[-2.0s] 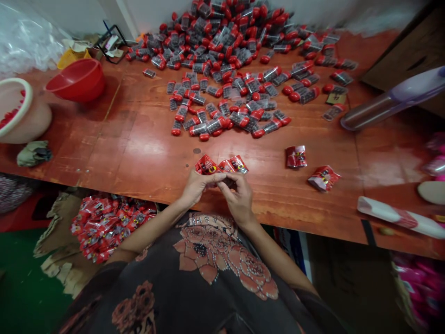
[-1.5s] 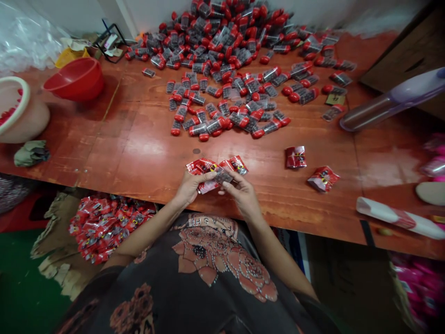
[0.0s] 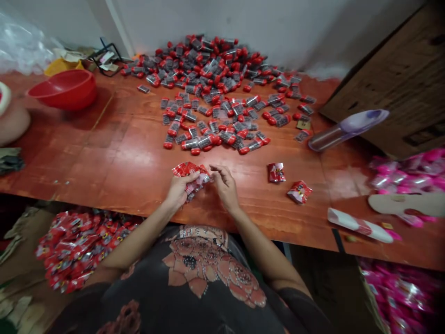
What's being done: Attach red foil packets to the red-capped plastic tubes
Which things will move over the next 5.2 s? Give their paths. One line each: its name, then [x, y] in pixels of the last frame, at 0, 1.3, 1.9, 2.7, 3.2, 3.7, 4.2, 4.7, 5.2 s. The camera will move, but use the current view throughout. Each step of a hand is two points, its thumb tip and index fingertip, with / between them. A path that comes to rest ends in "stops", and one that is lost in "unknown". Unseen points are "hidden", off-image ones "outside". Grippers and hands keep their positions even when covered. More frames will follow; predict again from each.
stack of red foil packets: [191, 174] [192, 179] [191, 181] stops
red-capped plastic tube: [248, 148] [229, 171] [212, 191] [214, 196] [217, 195] stops
left hand: [200, 173]/[195, 171] [198, 171]/[196, 174] [201, 174]/[198, 175] [205, 177]/[200, 177] [212, 184]/[206, 180] [213, 187]/[208, 182] [216, 193]/[210, 187] [212, 191]/[204, 184] [207, 181]/[200, 188]
right hand: [210, 173]/[207, 166] [231, 176]/[222, 169] [219, 195]/[215, 188] [218, 198]/[214, 190] [222, 195]/[218, 189] [222, 196]/[219, 189] [220, 197]/[217, 189] [227, 196]/[224, 187] [225, 198]/[224, 189]

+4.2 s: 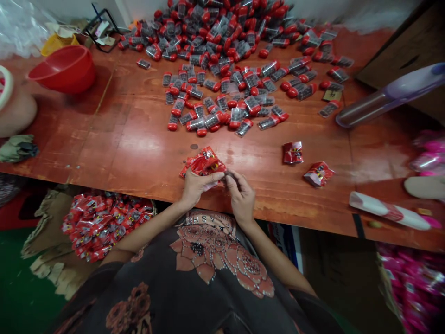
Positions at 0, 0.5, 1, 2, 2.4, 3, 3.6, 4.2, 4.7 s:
stack of red foil packets: [200, 163] [199, 163] [198, 163] [201, 163] [197, 164] [184, 162] [198, 154] [203, 150] [201, 150]
red-capped plastic tube: [223, 173] [226, 169] [224, 171] [219, 173] [213, 169] [200, 159] hidden hidden hidden
red-capped plastic tube: [244, 127] [244, 127] [244, 127] [244, 127] [244, 127] [244, 127] [244, 127] [242, 127] [238, 151]
left hand: [224, 173]/[218, 167] [219, 171]/[211, 165] [214, 161]/[207, 169] [219, 171]/[207, 172] [220, 176]/[211, 176] [191, 159]/[192, 154] [215, 152]/[209, 151] [212, 142]/[209, 141] [213, 142]/[211, 143]
right hand: [228, 178]/[225, 170] [236, 177]/[233, 168] [234, 179]/[233, 170] [222, 182]/[222, 170] [218, 179]/[218, 170] [204, 166]/[201, 154] [218, 150]/[214, 141] [238, 130]/[246, 119] [238, 157]/[241, 139]

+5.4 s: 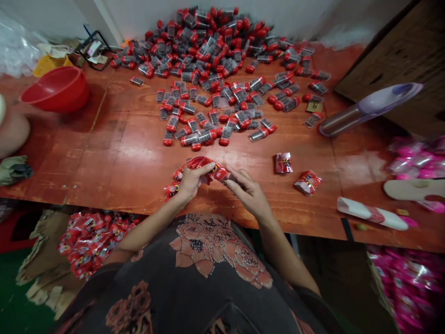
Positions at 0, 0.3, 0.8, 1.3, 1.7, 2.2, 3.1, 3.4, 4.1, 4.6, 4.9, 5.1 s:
stack of red foil packets: [200, 167] [204, 166] [206, 168] [206, 169] [206, 169] [205, 168] [200, 170] [202, 171] [191, 174] [184, 173] [193, 167] [195, 160]
red-capped plastic tube: [223, 174] [226, 174] [223, 178] [226, 180] [225, 180] [221, 172] [219, 179] [220, 176] [208, 175] [202, 172] [207, 164] hidden
left hand: [214, 162]/[211, 165] [220, 168]/[215, 168] [223, 175]/[218, 175] [222, 177]/[216, 175] [222, 176]/[214, 176] [223, 176]/[218, 174] [218, 172]/[211, 173] [221, 179]/[215, 175] [210, 179]/[205, 174] [194, 167]/[191, 162] [205, 162]/[200, 159] [205, 155]/[200, 155]
right hand: [229, 182]/[223, 165] [226, 184]/[227, 164] [224, 184]/[226, 175] [224, 186]/[229, 177] [221, 185]/[225, 177] [222, 183]/[223, 177] [219, 188]/[224, 180] [220, 187]/[223, 179] [212, 182]/[211, 177] [198, 176]/[198, 167] [209, 166]/[203, 157] [226, 141]/[220, 134]

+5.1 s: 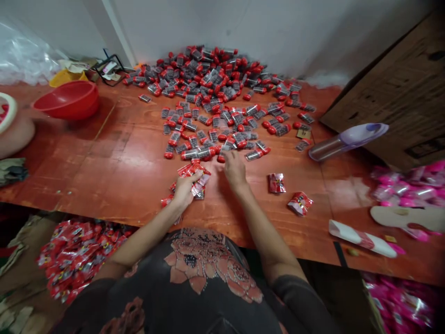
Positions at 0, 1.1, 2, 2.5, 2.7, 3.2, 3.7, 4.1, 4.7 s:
stack of red foil packets: [194, 175] [192, 182] [199, 183] [201, 184] [199, 183] [199, 184] [200, 190] [184, 187] [171, 183]
red-capped plastic tube: [224, 155] [212, 187] [219, 188] [217, 190] [215, 191] [215, 192] [214, 193] [208, 186] [185, 194]
left hand: [204, 171]/[199, 170] [207, 175]/[201, 174] [213, 185]/[207, 175] [214, 188]/[209, 183] [212, 187]/[208, 183] [214, 189]/[210, 185] [217, 199]/[211, 195] [195, 183]/[192, 180] [181, 176]/[178, 172]
right hand: [224, 159]/[218, 152] [214, 194]/[216, 187] [223, 194]/[226, 191] [219, 197]/[222, 191] [219, 200]/[219, 189] [217, 201]/[220, 185] [214, 202]/[215, 186] [214, 192]/[213, 187] [179, 195]/[176, 179]

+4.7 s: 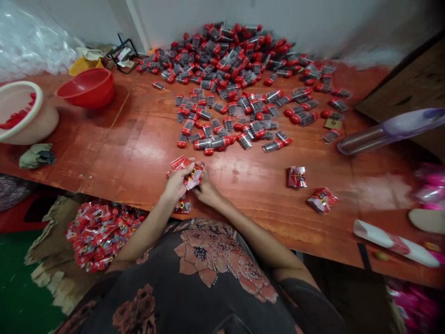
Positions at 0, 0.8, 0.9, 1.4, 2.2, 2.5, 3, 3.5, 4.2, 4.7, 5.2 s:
stack of red foil packets: [186, 170] [182, 156] [161, 148] [187, 166] [202, 170] [207, 173] [213, 170] [215, 171] [211, 173] [212, 176] [201, 180]
red-capped plastic tube: [244, 141] [244, 141] [246, 140] [235, 170] [227, 179] [231, 183] [236, 184] [235, 184] [228, 184] [226, 182] [224, 177]
left hand: [196, 163]/[193, 159] [193, 154]/[188, 151] [170, 144]/[165, 143] [194, 156]/[193, 157] [218, 168]/[214, 168] [228, 179]/[225, 182] [230, 180]/[225, 177] [232, 179]/[226, 181] [225, 181]/[220, 177] [229, 187]/[225, 184] [214, 173]/[211, 176]
right hand: [193, 183]/[190, 166] [223, 153]/[216, 149] [242, 144]/[243, 136] [234, 174]/[233, 164] [229, 186]/[227, 172] [230, 189]/[229, 175] [233, 189]/[236, 177] [232, 189]/[234, 177] [229, 191]/[230, 177] [231, 190]/[231, 175] [233, 190]/[231, 179]

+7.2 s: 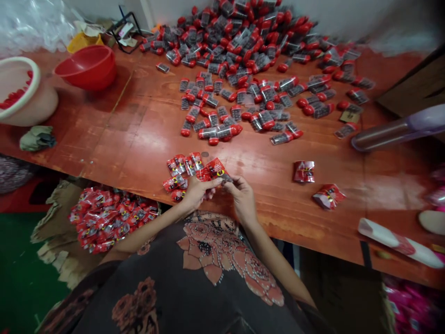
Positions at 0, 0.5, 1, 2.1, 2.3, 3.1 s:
stack of red foil packets: [206, 173] [194, 177] [184, 179] [164, 202] [171, 200] [155, 186]
red-capped plastic tube: [220, 172] [211, 178] [205, 181] [190, 190] stops
left hand: [223, 181]/[216, 183] [209, 176]/[205, 182] [199, 178]/[196, 174] [178, 204]/[168, 188] [183, 204]/[176, 185] [164, 181]/[162, 174]
right hand: [225, 182]/[228, 179] [218, 189]/[221, 179] [212, 187]/[210, 180] [191, 173]/[190, 159] [188, 184]/[185, 164] [188, 174]/[194, 166]

